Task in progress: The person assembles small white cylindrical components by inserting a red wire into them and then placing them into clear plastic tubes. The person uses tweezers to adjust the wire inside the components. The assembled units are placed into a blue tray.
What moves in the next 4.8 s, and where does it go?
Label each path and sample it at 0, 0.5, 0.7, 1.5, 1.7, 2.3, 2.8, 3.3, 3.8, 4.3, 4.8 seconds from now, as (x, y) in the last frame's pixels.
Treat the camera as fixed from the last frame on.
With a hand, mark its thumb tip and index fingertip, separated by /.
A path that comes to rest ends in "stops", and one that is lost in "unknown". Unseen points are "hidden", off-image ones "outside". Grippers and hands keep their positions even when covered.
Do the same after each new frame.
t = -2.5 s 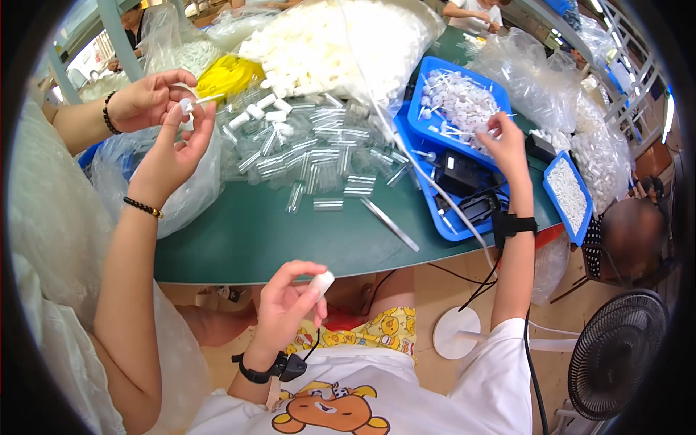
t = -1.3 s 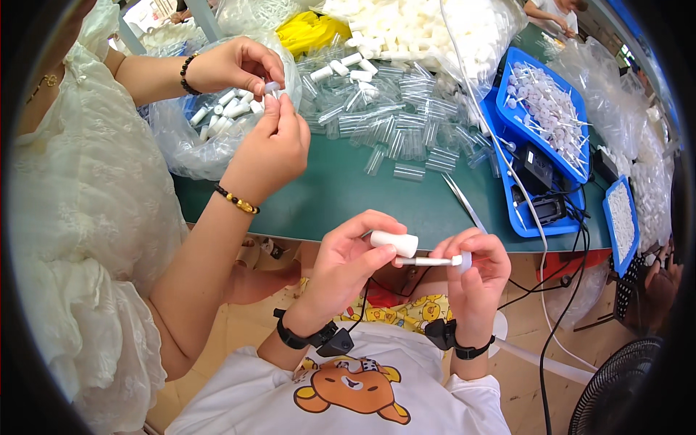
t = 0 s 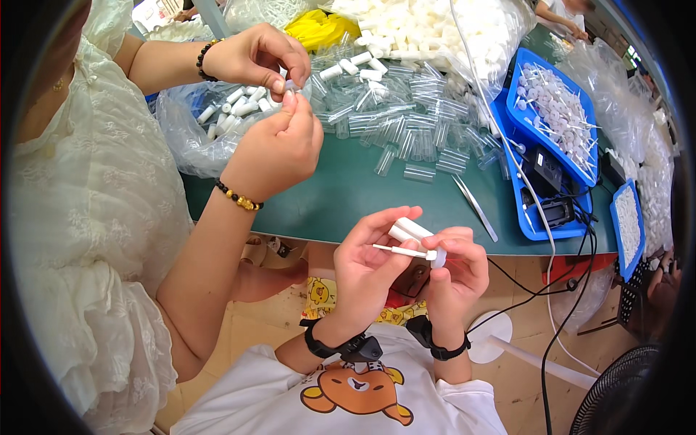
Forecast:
white foam cylinder: (411, 233) (408, 234) (412, 235) (418, 251) (418, 257) (416, 273) (418, 272) (423, 288) (410, 292) (404, 285) (472, 265)
plastic cap with stem and red wires: (435, 257) (429, 252) (432, 254) (442, 255) (442, 259) (439, 275) (439, 270) (437, 274) (431, 290) (428, 289) (494, 265)
left hand: (412, 245)/(403, 207) (406, 247)/(399, 206) (409, 249)/(403, 209) (414, 259)/(412, 235) (414, 265)/(415, 241) (414, 286)/(420, 264) (412, 274)/(420, 261) (418, 286)/(420, 273) (416, 297)/(417, 284) (416, 290)/(403, 255) (396, 221)/(393, 211)
right hand: (422, 273)/(443, 243) (411, 260)/(436, 242) (412, 261)/(439, 241) (430, 270)/(443, 241) (429, 272)/(441, 242) (426, 286)/(438, 259) (420, 291)/(434, 253) (436, 288)/(431, 259) (419, 311)/(426, 273) (415, 299)/(423, 274) (478, 271)/(481, 257)

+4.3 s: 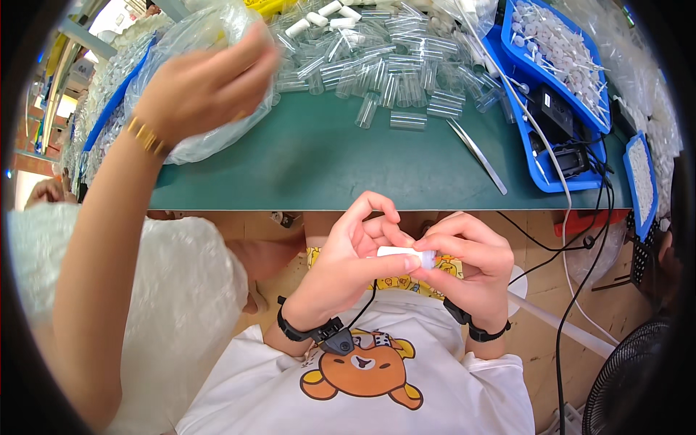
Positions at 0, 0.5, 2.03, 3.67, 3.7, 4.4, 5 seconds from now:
white foam cylinder: (398, 257) (479, 226) (439, 242) (411, 274) (411, 274) (413, 292) (403, 309)
plastic cap with stem and red wires: (427, 260) (505, 225) (473, 245) (439, 272) (440, 273) (434, 291) (428, 311)
clear plastic tube: (368, 111) (368, 111) (395, 236) (404, 275) (404, 275) (408, 292) (399, 309)
left hand: (413, 262)/(394, 219) (384, 180)/(380, 168) (404, 256)/(411, 220) (418, 307)/(408, 265) (418, 307)/(408, 264) (416, 318)/(408, 283) (416, 336)/(414, 301)
right hand: (414, 271)/(420, 242) (487, 234)/(489, 216) (450, 253)/(458, 226) (421, 300)/(425, 255) (423, 299)/(427, 254) (438, 300)/(440, 284) (430, 324)/(431, 303)

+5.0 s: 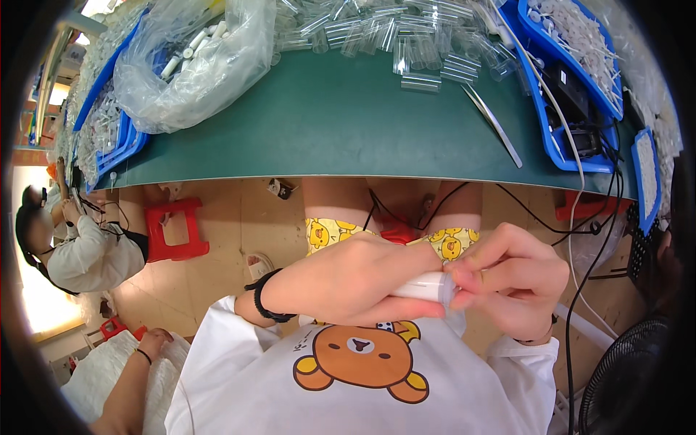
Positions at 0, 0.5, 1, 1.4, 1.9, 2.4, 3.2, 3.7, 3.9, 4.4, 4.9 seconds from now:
white foam cylinder: (420, 287) (417, 295) (417, 290) (425, 230) (415, 237) (401, 255) (397, 278) (396, 294) (396, 299) (395, 314) (412, 271)
plastic cap with stem and red wires: (447, 289) (445, 296) (442, 288) (434, 220) (430, 223) (431, 253) (429, 278) (427, 292) (425, 297) (430, 312) (424, 241)
clear plastic tube: (418, 287) (414, 295) (415, 291) (424, 232) (413, 239) (401, 255) (397, 278) (396, 294) (396, 299) (395, 314) (412, 271)
left hand: (433, 318)/(430, 278) (434, 320)/(430, 292) (434, 312)/(428, 289) (416, 218)/(439, 256) (399, 214)/(421, 262) (420, 281)/(419, 255) (418, 304)/(416, 280) (419, 318)/(417, 291) (423, 324)/(421, 294) (421, 361)/(426, 304) (402, 263)/(434, 257)
right hand: (449, 304)/(453, 280) (456, 300)/(459, 290) (451, 295)/(456, 284) (466, 242)/(456, 189) (437, 228)/(442, 211) (453, 270)/(451, 242) (456, 291)/(451, 272) (451, 299)/(450, 285) (449, 307)/(448, 289) (471, 317)/(457, 291) (431, 257)/(444, 230)

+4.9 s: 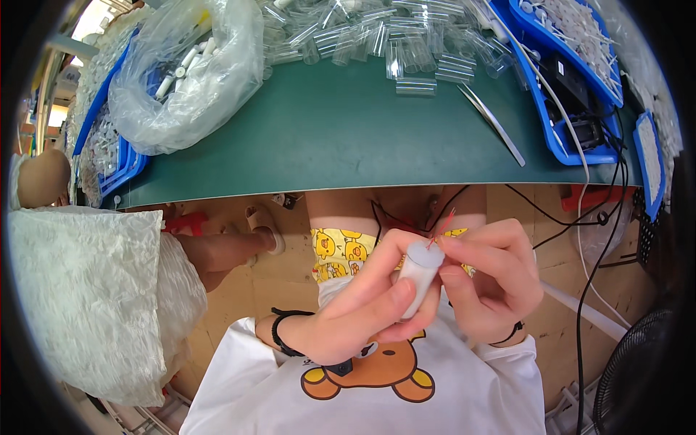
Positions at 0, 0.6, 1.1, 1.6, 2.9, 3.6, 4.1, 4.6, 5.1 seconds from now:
white foam cylinder: (414, 286) (405, 293) (387, 290) (398, 293) (385, 244) (388, 213) (384, 202) (385, 201) (380, 208)
plastic cap with stem and red wires: (425, 254) (426, 272) (406, 266) (416, 276) (391, 224) (386, 193) (385, 193) (384, 194) (380, 197)
clear plastic tube: (414, 286) (405, 293) (387, 290) (398, 293) (385, 244) (388, 213) (384, 202) (385, 201) (380, 208)
left hand: (403, 280)/(437, 269) (414, 312)/(426, 269) (398, 295)/(405, 246) (405, 306)/(415, 268) (382, 230)/(400, 241) (393, 204)/(406, 208) (391, 198)/(395, 218) (394, 200)/(395, 218) (396, 206)/(392, 214)
right hand: (434, 269)/(445, 243) (465, 308)/(459, 265) (410, 319)/(440, 274) (434, 268)/(440, 281) (417, 219)/(397, 196) (412, 203)/(390, 204) (371, 219)/(373, 198) (369, 219)/(377, 197) (371, 227)/(390, 192)

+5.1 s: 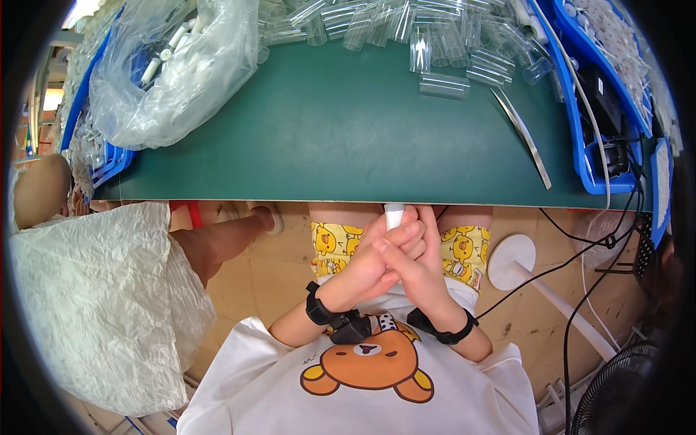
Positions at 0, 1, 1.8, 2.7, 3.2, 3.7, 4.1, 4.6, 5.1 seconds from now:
white foam cylinder: (394, 220) (384, 269) (392, 359) (350, 287) (369, 292) (157, 90) (185, 177) (358, 349) (369, 400)
plastic cap with stem and red wires: (394, 207) (384, 245) (406, 354) (351, 252) (367, 257) (147, 70) (153, 126) (328, 290) (341, 360)
clear plastic tube: (394, 220) (384, 269) (392, 359) (350, 287) (369, 292) (157, 90) (185, 177) (358, 349) (369, 400)
metal tweezers: (523, 138) (523, 138) (523, 138) (523, 138) (522, 128) (515, 127) (557, 205) (494, 394) (434, 384)
left hand: (412, 221)/(406, 228) (391, 260)/(397, 265) (408, 386)/(417, 341) (327, 283)/(373, 265) (360, 298)/(378, 255) (138, 90)/(170, 59) (151, 192)/(157, 92) (301, 388)/(342, 190) (344, 420)/(346, 274)
right hand: (383, 240)/(404, 199) (368, 300)/(400, 227) (357, 342)/(412, 348) (415, 277)/(424, 263) (523, 148)/(538, 131) (524, 151)/(534, 136) (566, 200)/(565, 175) (482, 408)/(544, 363) (426, 397)/(468, 421)

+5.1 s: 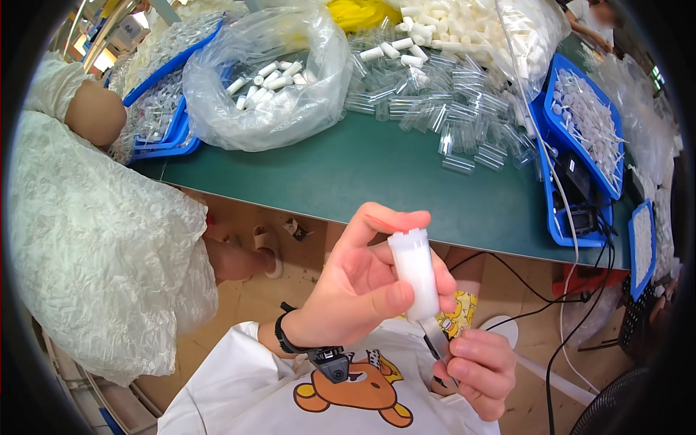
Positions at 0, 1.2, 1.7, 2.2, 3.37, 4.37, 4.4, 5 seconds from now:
white foam cylinder: (415, 279) (421, 272) (400, 269) (373, 246) hidden hidden hidden hidden
plastic cap with stem and red wires: (408, 239) (413, 237) (387, 240) (375, 209) hidden hidden hidden hidden
clear plastic tube: (415, 279) (421, 272) (400, 269) (373, 246) hidden hidden hidden hidden
metal tweezers: (437, 344) (441, 324) (422, 335) (467, 312) (513, 204) (507, 195) stops
clear plastic tube: (458, 164) (458, 164) (458, 164) (458, 164) (456, 166) (415, 179) stops
white foam cylinder: (412, 61) (412, 61) (412, 61) (412, 61) (412, 61) (412, 61) (412, 61) (449, 121)
left hand: (402, 288)/(414, 201) (415, 300)/(417, 214) (387, 279)/(398, 185) (347, 238)/(391, 203) (458, 185)/(466, 162) (420, 193)/(414, 171) (420, 193)/(414, 171) (424, 196)/(403, 138)
right hand: (427, 366)/(466, 384) (428, 341)/(461, 364) (416, 353)/(450, 374) (452, 304)/(471, 305) (520, 213)/(524, 207) (422, 68)/(422, 61) (423, 69)/(423, 61) (465, 158)/(469, 123)

